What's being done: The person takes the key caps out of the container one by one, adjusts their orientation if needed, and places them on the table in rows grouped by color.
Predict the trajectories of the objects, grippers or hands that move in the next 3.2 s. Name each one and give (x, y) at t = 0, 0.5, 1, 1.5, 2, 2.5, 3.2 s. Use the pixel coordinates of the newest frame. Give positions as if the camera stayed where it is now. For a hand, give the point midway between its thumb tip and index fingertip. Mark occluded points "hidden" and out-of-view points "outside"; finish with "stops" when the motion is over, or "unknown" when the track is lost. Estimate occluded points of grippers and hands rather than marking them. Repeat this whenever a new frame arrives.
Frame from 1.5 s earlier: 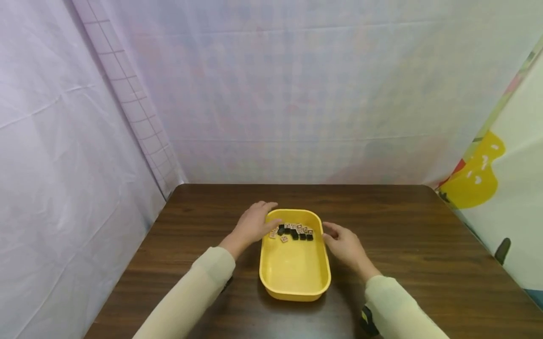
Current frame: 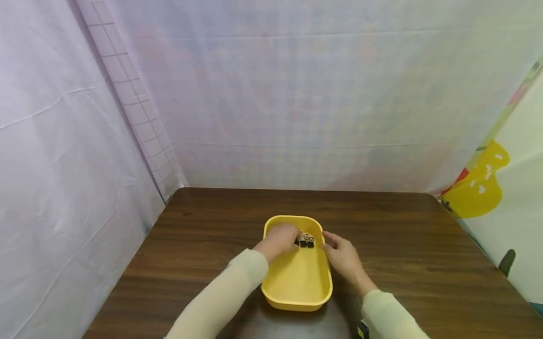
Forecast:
black keycap: (297, 242) (296, 239) (269, 217) (247, 229) (246, 236) stops
left hand: (305, 243) (307, 238) (280, 217) (257, 228) (256, 236) (254, 236) (253, 232)

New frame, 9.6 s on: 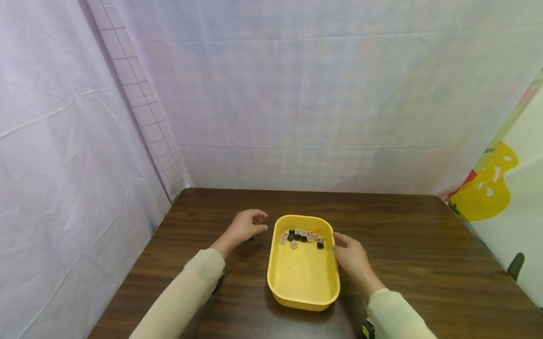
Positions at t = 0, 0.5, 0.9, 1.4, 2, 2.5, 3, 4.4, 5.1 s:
black keycap: (320, 246) (320, 246) (320, 246) (320, 246) (318, 254) (315, 254) (310, 246) (249, 224) (238, 230)
left hand: (276, 221) (300, 220) (322, 232) (325, 246) (326, 253) (325, 256) (322, 248) (260, 223) (247, 229)

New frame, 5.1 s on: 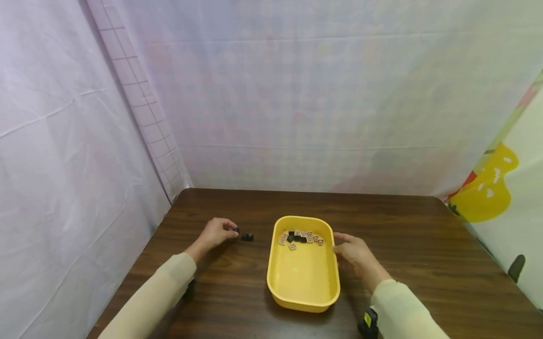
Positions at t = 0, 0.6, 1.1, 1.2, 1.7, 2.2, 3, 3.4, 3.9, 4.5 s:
black keycap: (290, 239) (290, 239) (290, 239) (290, 239) (290, 239) hidden hidden hidden (288, 221) (246, 217)
left hand: (246, 230) (248, 234) (249, 229) (252, 227) (277, 218) (301, 230) (302, 237) (303, 231) (298, 219) (258, 216)

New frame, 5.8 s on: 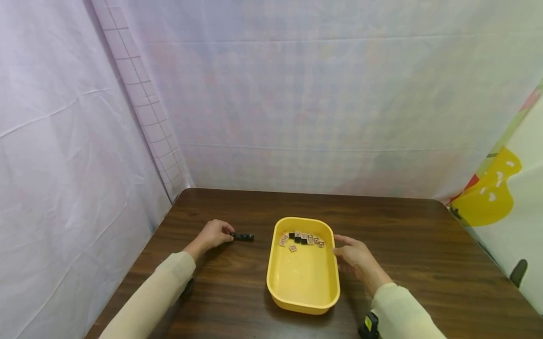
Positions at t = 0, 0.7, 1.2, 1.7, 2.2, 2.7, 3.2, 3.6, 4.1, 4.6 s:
black keycap: (298, 240) (298, 240) (298, 240) (298, 240) (297, 239) (298, 238) (300, 232) (301, 227) (292, 222) (265, 221)
left hand: (243, 234) (247, 226) (283, 219) (306, 229) (306, 238) (306, 241) (308, 239) (312, 227) (304, 220) (280, 212)

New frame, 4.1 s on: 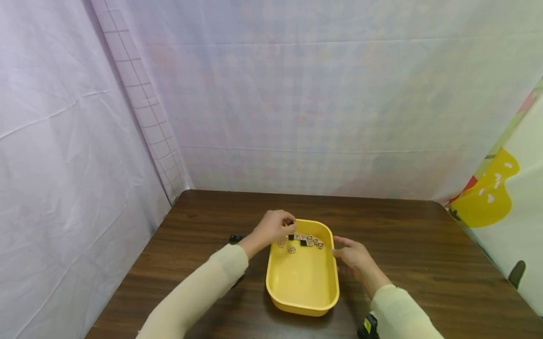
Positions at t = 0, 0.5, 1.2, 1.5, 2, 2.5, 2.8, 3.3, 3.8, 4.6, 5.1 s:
black keycap: (291, 223) (265, 222) (229, 221) (224, 231) (226, 236) stops
left hand: (303, 221) (279, 213) (239, 221) (234, 229) (235, 233) (237, 234) (240, 228) (275, 221) (312, 232) (310, 246) (315, 241)

